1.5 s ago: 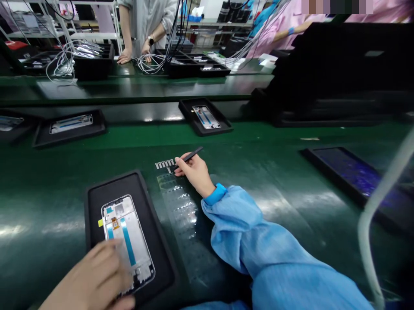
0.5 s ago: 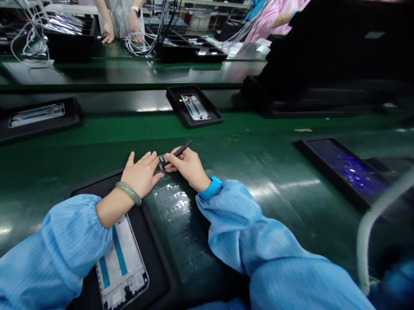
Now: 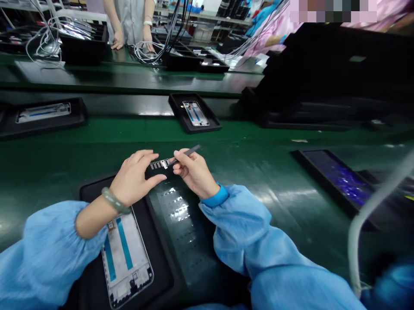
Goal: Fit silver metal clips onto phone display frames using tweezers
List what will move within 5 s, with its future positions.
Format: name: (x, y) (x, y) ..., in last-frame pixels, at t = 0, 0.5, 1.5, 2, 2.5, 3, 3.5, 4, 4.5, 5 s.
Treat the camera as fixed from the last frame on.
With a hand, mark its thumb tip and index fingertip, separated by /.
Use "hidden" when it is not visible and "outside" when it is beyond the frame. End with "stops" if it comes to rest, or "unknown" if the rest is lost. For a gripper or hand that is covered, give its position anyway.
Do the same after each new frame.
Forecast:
black tweezers: (184, 155) (133, 173) (124, 174) (124, 175) (122, 175) (131, 167) (126, 178) stops
small silver metal clip: (165, 164) (119, 192) (115, 195) (115, 195) hidden hidden hidden hidden hidden hidden
left hand: (163, 175)/(158, 157) (119, 197)/(120, 204) (106, 218)/(111, 208) (107, 221)/(115, 204) (110, 218)/(117, 202) (110, 217)/(116, 200) stops
right hand: (175, 152)/(177, 156) (116, 184)/(126, 178) (111, 185)/(117, 182) (111, 185)/(117, 182) (109, 187)/(114, 183) (113, 177)/(120, 173) (113, 187)/(111, 184) (114, 187)/(111, 184) (114, 189)/(110, 188) (111, 189)/(111, 185)

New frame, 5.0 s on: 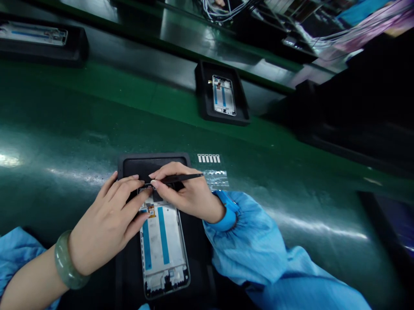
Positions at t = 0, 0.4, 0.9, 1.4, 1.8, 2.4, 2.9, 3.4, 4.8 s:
black tray with phone display frame: (163, 232) (163, 232) (163, 232) (163, 232) (163, 232) (163, 232) (163, 232) (163, 232) (85, 82)
black tweezers: (175, 179) (175, 178) (175, 183) (166, 179) (172, 175) (168, 179) (169, 176) (167, 179) (265, 153)
left hand: (145, 213)/(152, 190) (145, 212)/(152, 190) (145, 212)/(153, 191) (146, 215)/(151, 192) (147, 216)/(151, 190) (147, 216)/(151, 190) (146, 216)/(152, 190) (145, 211)/(150, 193) (100, 112)/(94, 106)
right hand: (155, 183)/(156, 179) (154, 183)/(155, 179) (154, 187)/(154, 182) (147, 184)/(148, 179) (154, 180)/(155, 176) (153, 182)/(153, 180) (150, 184)/(151, 176) (153, 182)/(153, 181) (249, 147)/(249, 148)

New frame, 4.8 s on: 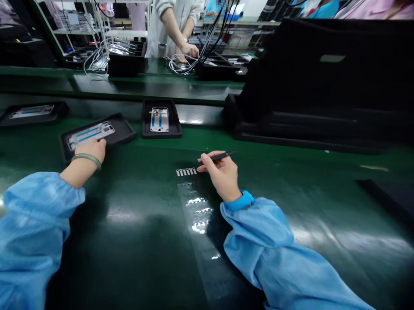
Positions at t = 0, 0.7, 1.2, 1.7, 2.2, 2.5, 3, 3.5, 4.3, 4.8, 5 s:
black tray with phone display frame: (96, 135) (103, 114) stops
black tray with phone display frame: (160, 120) (157, 118) (151, 156) (146, 219) stops
black tweezers: (217, 158) (212, 158) (218, 156) (218, 161) (203, 176) (206, 180) (207, 190) (209, 189) (209, 186) stops
clear plastic sheet with silver clips: (203, 228) (203, 228) (203, 228) (203, 228) (202, 226) (204, 228) (201, 242) stops
left hand: (106, 150)/(103, 147) (152, 137)/(153, 134) (141, 189)/(145, 188) (180, 220)/(182, 205) (185, 182)/(183, 174) (189, 179)/(191, 181) (181, 192)/(179, 193) (184, 191)/(179, 185) (181, 187)/(180, 186) (182, 189)/(180, 186) (181, 190)/(179, 186)
right hand: (203, 155)/(208, 156) (198, 157)/(201, 161) (206, 152)/(208, 156) (206, 157)/(209, 162) (201, 176)/(193, 169) (196, 180)/(194, 177) (185, 190)/(186, 194) (187, 192)/(185, 190) (184, 189)/(182, 188) (186, 189)/(188, 193) (188, 192)/(189, 193)

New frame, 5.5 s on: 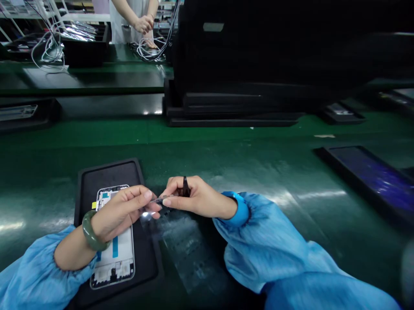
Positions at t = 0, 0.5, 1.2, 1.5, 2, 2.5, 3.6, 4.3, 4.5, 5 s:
black tweezers: (185, 187) (178, 194) (172, 214) (176, 206) (196, 155) (194, 144) (170, 154) (133, 180) stops
clear plastic sheet with silver clips: (181, 241) (181, 245) (182, 247) (182, 242) (166, 179) stops
small silver metal clip: hidden hidden hidden hidden hidden (171, 158) (144, 164) (108, 197) stops
left hand: (152, 192)/(155, 199) (164, 212)/(158, 202) (166, 203)/(157, 204) (161, 192)/(161, 193) (155, 191)/(155, 180) (187, 199)/(182, 176) (123, 213)/(124, 187) (108, 225)/(110, 209) stops
right hand: (164, 203)/(163, 200) (161, 213)/(159, 209) (160, 226)/(154, 214) (163, 220)/(152, 198) (187, 157)/(186, 150) (183, 139)/(186, 144) (158, 153)/(161, 156) (111, 193)/(125, 183) stops

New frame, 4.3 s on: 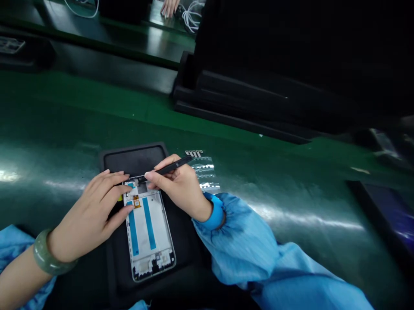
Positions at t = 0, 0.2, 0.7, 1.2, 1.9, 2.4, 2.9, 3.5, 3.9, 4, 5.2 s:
black tweezers: (169, 168) (167, 166) (164, 168) (165, 168) (165, 168) (174, 162) (156, 165) (156, 167) (151, 173) (154, 165) (152, 169)
left hand: (129, 206)/(133, 191) (130, 206)/(134, 191) (129, 208)/(134, 190) (130, 208)/(133, 191) (131, 204)/(137, 185) (133, 201)/(138, 181) stops
right hand: (144, 176)/(157, 169) (143, 172)/(156, 168) (141, 175)/(153, 169) (142, 175)/(154, 170) (143, 174)/(153, 167) (151, 163)/(161, 160) (141, 170)/(143, 168) (140, 170)/(141, 169) (139, 175)/(136, 175) (139, 170)/(140, 169) (133, 173)/(134, 171)

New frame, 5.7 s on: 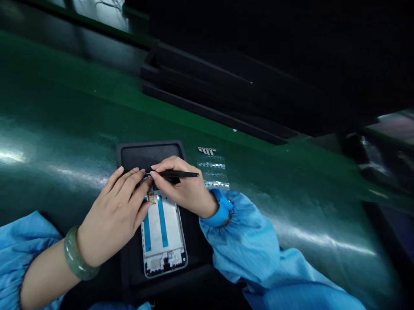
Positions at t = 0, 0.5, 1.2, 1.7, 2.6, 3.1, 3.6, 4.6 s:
black tray with phone display frame: (163, 220) (163, 220) (163, 220) (163, 220) (163, 220) (163, 220) (163, 220) (224, 189)
black tweezers: (173, 174) (172, 171) (172, 168) (178, 165) (175, 168) (175, 165) (191, 151) (342, 174)
right hand: (154, 175)/(156, 173) (151, 172)/(154, 169) (152, 171)/(155, 169) (158, 168)/(161, 168) (157, 169)/(158, 170) (156, 169)/(159, 168) (182, 152)/(173, 150) (315, 173)/(310, 168)

